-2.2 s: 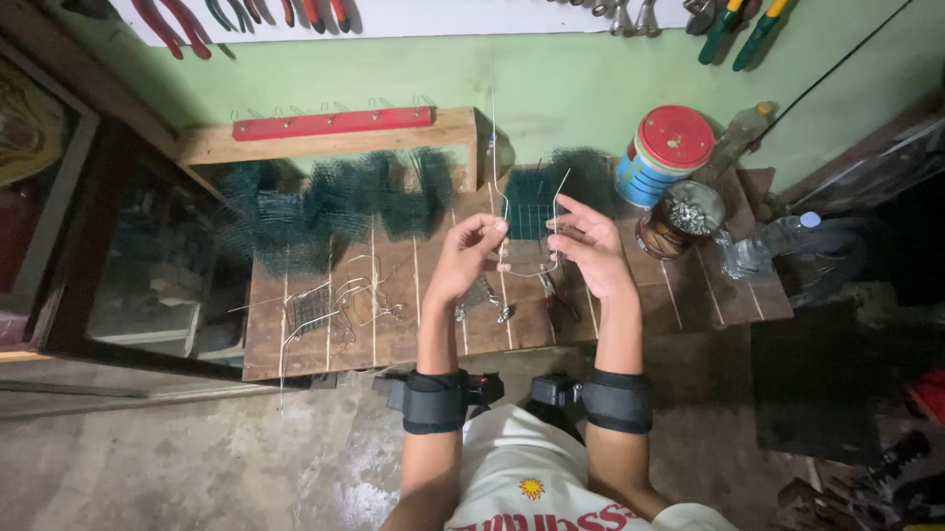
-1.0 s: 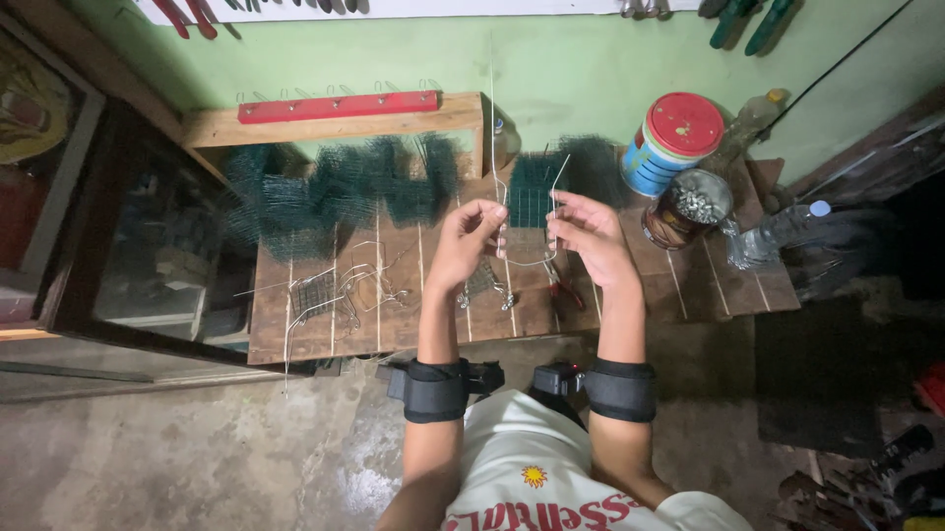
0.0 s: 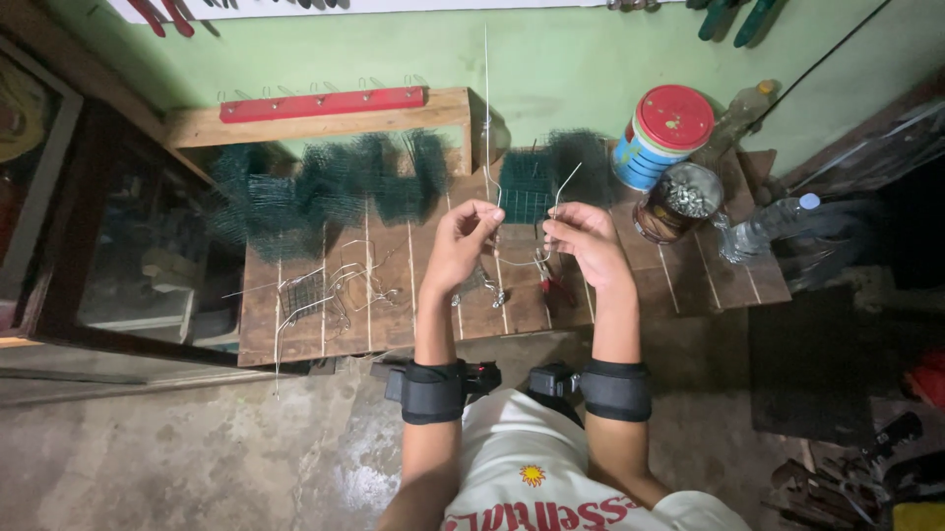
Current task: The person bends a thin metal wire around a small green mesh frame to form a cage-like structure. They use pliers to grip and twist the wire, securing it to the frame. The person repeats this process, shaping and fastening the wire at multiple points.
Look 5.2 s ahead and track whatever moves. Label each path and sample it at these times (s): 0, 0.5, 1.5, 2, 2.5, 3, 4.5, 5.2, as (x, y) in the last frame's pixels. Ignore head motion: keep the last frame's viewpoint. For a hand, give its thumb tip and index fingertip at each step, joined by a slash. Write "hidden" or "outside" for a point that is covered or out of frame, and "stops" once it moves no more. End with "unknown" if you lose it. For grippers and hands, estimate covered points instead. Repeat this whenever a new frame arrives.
bent thin metal wire: (499, 201) (493, 202) (526, 174) (526, 173) (522, 176) (518, 178) (523, 184) (513, 187)
small green mesh piece: (524, 207) (523, 204) (544, 193) (571, 175) (572, 174) (566, 174) stops
left hand: (498, 212)/(501, 218) (498, 212)/(498, 215) (530, 238)/(498, 200) (526, 230)/(519, 204) (527, 216)/(516, 196) (522, 214)/(517, 207) (527, 218)/(514, 199) (515, 214)/(509, 209)
right hand: (550, 224)/(551, 216) (549, 223)/(552, 215) (553, 203)/(566, 207) (563, 201)/(574, 198) (558, 205)/(570, 208) (556, 204)/(570, 209) (563, 204)/(577, 206) (552, 207)/(565, 208)

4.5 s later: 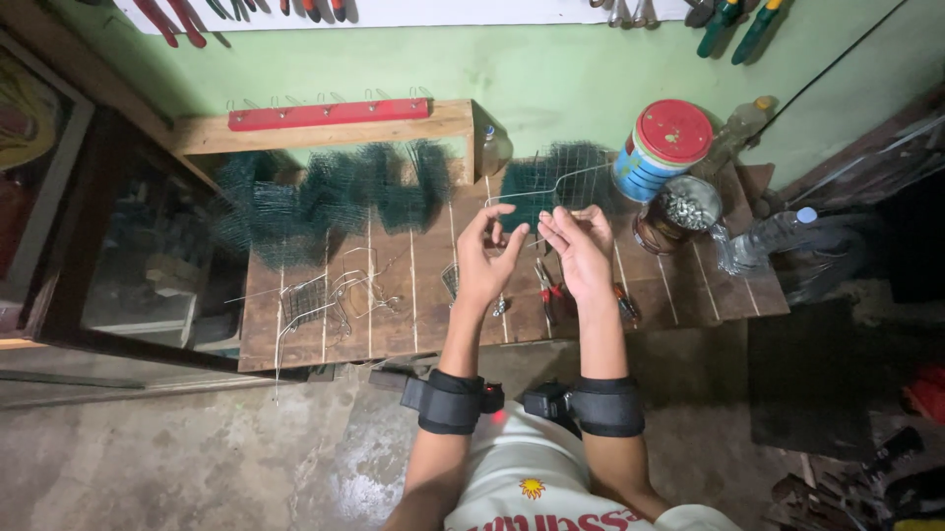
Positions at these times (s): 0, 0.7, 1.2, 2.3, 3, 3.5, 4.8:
bent thin metal wire: (523, 195) (512, 197) (517, 197) (493, 200) (501, 185) (518, 181) (554, 163)
small green mesh piece: (565, 183) (560, 183) (563, 182) (580, 186) (567, 216) (541, 205) (572, 178)
left hand: (526, 228)/(514, 209) (514, 224)/(509, 219) (519, 227)/(507, 207) (464, 213)/(472, 215) (479, 208)/(483, 203) (477, 214)/(502, 199) (559, 215)/(524, 169)
right hand: (562, 215)/(576, 217) (551, 218)/(563, 218) (553, 219)/(567, 220) (587, 205)/(598, 209) (546, 223)/(563, 208) (549, 219)/(557, 207) (592, 202)/(592, 192)

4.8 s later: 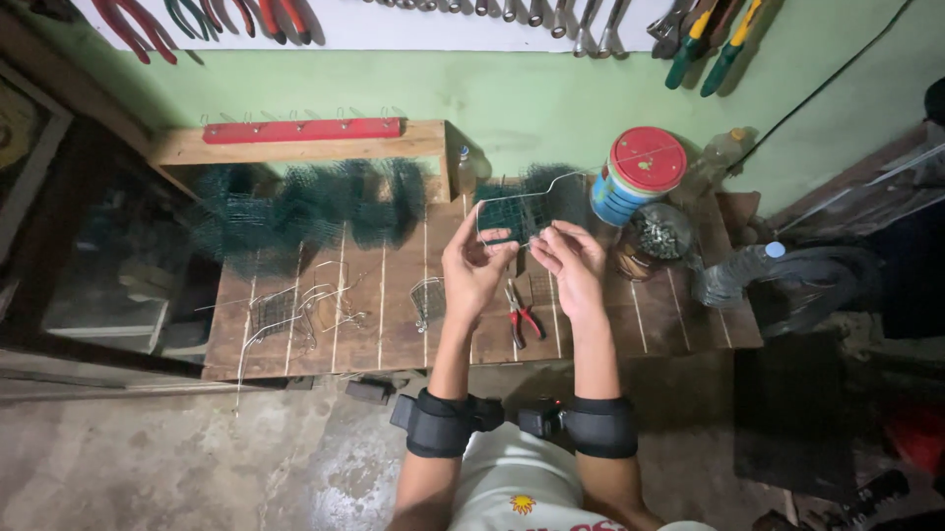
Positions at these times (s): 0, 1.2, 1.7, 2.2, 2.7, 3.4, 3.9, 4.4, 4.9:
bent thin metal wire: (514, 196) (512, 177) (516, 179) (520, 175) (524, 171) (525, 179) stops
small green mesh piece: (532, 211) (548, 179) (552, 178) (554, 179) (555, 179) (544, 188) stops
left hand: (514, 248)/(482, 201) (536, 222)/(507, 186) (539, 224)/(511, 183) (543, 223)/(518, 195) (548, 224)/(508, 179) (539, 220)/(524, 189) (530, 221)/(506, 178) (541, 231)/(467, 170) (536, 229)/(528, 191)
right hand: (552, 235)/(554, 225) (578, 216)/(581, 205) (584, 215)/(589, 202) (584, 216)/(591, 205) (583, 217)/(590, 205) (572, 222)/(575, 204) stops

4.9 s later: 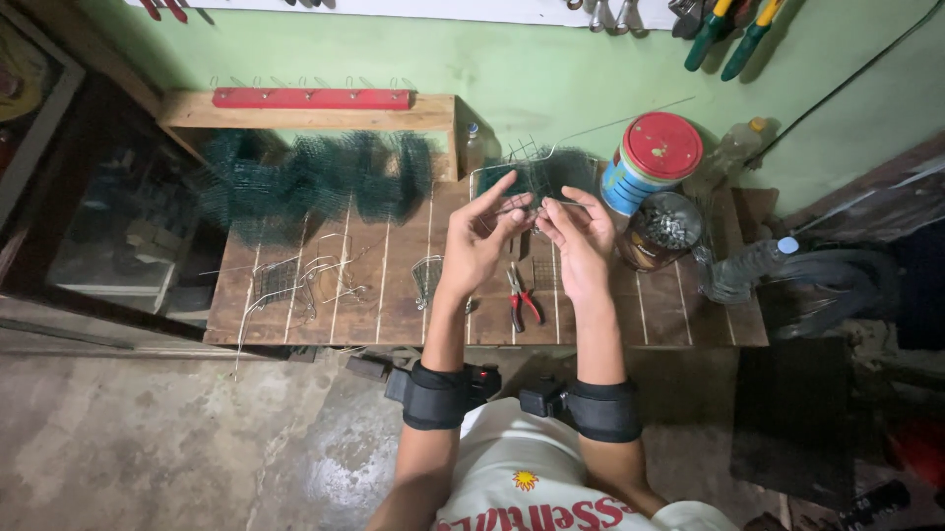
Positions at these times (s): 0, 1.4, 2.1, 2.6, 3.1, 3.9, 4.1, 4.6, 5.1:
right hand: (556, 209)/(564, 189) (577, 215)/(572, 199) (570, 220)/(566, 199) (567, 220)/(563, 200) (574, 218)/(566, 204) (572, 210)/(571, 192) (571, 212)/(566, 197) (563, 222)/(555, 197) (559, 222)/(556, 201)

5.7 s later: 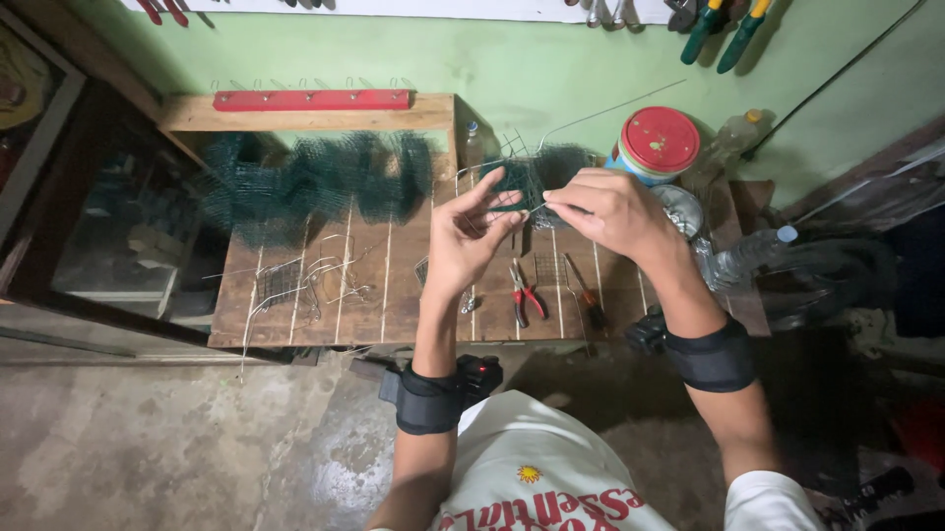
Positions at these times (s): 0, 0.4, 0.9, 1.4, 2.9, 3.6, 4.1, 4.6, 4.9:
bent thin metal wire: (498, 161) (497, 160) (499, 165) (500, 170) (359, 160) (340, 155) (334, 158) (331, 162) (327, 163)
small green mesh piece: (518, 170) (518, 169) (517, 174) (514, 179) (365, 156) (347, 158) (339, 153) (335, 154) (330, 154)
red-handled needle-nose pliers: (523, 294) (523, 294) (523, 294) (523, 294) (523, 269) (415, 200) (387, 202) stops
left hand: (514, 218)/(502, 169) (515, 217)/(502, 168) (514, 219)/(501, 174) (513, 221)/(498, 178) (387, 206)/(364, 169) (364, 205)/(346, 160) (359, 209)/(343, 164) (354, 212)/(339, 169) (348, 213)/(334, 171)
right hand: (555, 207)/(555, 198) (555, 205)/(555, 199) (557, 202)/(563, 169) (550, 204)/(579, 188) (514, 274)/(521, 265) (424, 206)/(432, 198) (396, 203)/(408, 203) (394, 209)/(409, 218) (392, 210)/(408, 216)

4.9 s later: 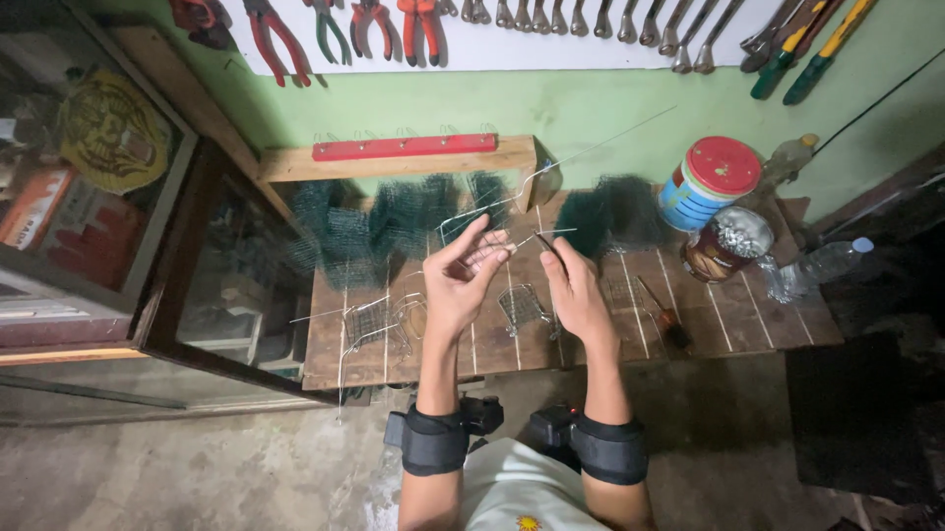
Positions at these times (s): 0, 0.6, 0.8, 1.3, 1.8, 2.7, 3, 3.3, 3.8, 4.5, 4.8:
bent thin metal wire: (480, 209) (481, 212) (478, 212) (477, 221) (479, 221) (498, 233) (504, 226) (469, 214) (477, 228) stops
small green mesh piece: (486, 201) (484, 206) (481, 206) (478, 214) (480, 214) (476, 222) (483, 216) (482, 205) (496, 209) (508, 222) (506, 218)
red-handled needle-nose pliers: (551, 251) (552, 256) (551, 256) (550, 265) (552, 266) (551, 253) (555, 252) (549, 269) (548, 275) stops
left hand: (502, 255)/(487, 216) (498, 264)/(484, 217) (497, 266)/(482, 218) (496, 275)/(479, 227) (496, 276)/(480, 227) (499, 283)/(495, 240) (504, 277)/(498, 235) (494, 261)/(473, 220) (502, 263)/(490, 229) (507, 265)/(498, 233) (511, 268)/(495, 230)
right hand: (546, 252)/(552, 256) (544, 255)/(551, 255) (541, 258)/(548, 251) (535, 264)/(544, 257) (536, 266)/(545, 264) (540, 265)/(559, 245) (544, 254)/(561, 243) (528, 278)/(530, 248) (529, 281)/(532, 247) (534, 279)/(528, 253) (533, 282)/(529, 265)

